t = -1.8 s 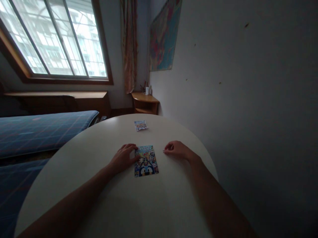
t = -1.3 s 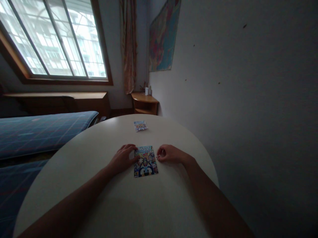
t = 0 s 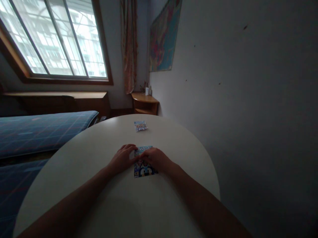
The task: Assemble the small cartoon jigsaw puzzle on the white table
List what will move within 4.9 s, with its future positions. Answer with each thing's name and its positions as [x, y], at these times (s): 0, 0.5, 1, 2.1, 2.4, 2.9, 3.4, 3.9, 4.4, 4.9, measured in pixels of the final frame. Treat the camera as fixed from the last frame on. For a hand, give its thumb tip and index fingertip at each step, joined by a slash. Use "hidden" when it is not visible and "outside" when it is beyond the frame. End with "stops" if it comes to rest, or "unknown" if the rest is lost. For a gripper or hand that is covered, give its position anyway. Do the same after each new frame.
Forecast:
left hand: [140, 156]/[138, 150] [140, 156]/[138, 150] [138, 155]/[138, 150] [142, 158]/[138, 147] [142, 158]/[140, 148] [143, 165]/[142, 150] [140, 159]/[141, 149] [138, 155]/[140, 150] [135, 154]/[139, 150] [138, 156]/[140, 150]
right hand: [144, 158]/[140, 158] [143, 159]/[139, 159] [145, 158]/[140, 157] [149, 155]/[147, 153] [149, 155]/[147, 151] [147, 160]/[148, 148] [148, 162]/[148, 148] [150, 157]/[148, 148] [151, 155]/[148, 149] [152, 154]/[148, 149]

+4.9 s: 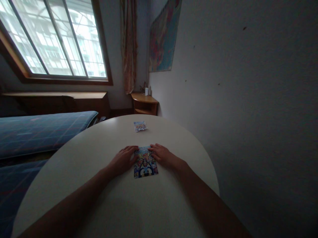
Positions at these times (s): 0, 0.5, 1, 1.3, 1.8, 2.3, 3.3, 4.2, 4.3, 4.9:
left hand: [138, 156]/[140, 150] [140, 170]/[142, 149] [140, 163]/[141, 149] [139, 160]/[140, 149] [139, 167]/[141, 149] [140, 164]/[141, 150] [139, 157]/[139, 154] stops
right hand: [152, 155]/[147, 149] [152, 155]/[148, 149] [151, 157]/[148, 149] [149, 165]/[148, 150] [150, 175]/[146, 151] [149, 160]/[147, 151] [151, 158]/[148, 151] [151, 159]/[150, 156] [151, 159]/[150, 156] [151, 158]/[149, 151]

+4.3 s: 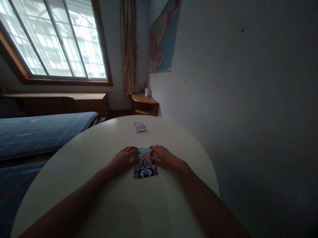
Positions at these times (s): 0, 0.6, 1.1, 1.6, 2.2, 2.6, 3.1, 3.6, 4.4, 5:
small cartoon jigsaw puzzle: [145, 163] [145, 163] [145, 163] [145, 162] [150, 152] [155, 141] [157, 138] [159, 127] stops
left hand: [138, 158]/[140, 154] [139, 158]/[139, 156] [139, 161]/[140, 154] [134, 154]/[136, 150] [133, 154]/[134, 149] [133, 154]/[134, 149] [134, 154]/[134, 149] [134, 154]/[134, 149] [136, 157]/[138, 148] [137, 158]/[139, 149]
right hand: [151, 159]/[150, 156] [151, 159]/[149, 152] [151, 159]/[149, 153] [142, 178]/[138, 167] [145, 164]/[142, 159] [156, 151]/[153, 150] [148, 153]/[150, 148] [151, 138]/[157, 133] [149, 154]/[151, 144] [155, 133]/[162, 126]

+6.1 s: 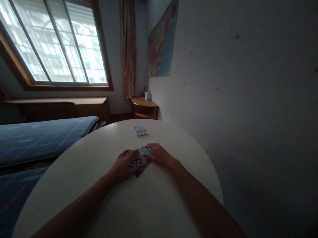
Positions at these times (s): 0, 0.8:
left hand: [141, 165]/[140, 151] [143, 175]/[143, 155]
right hand: [145, 156]/[145, 148] [153, 151]/[152, 147]

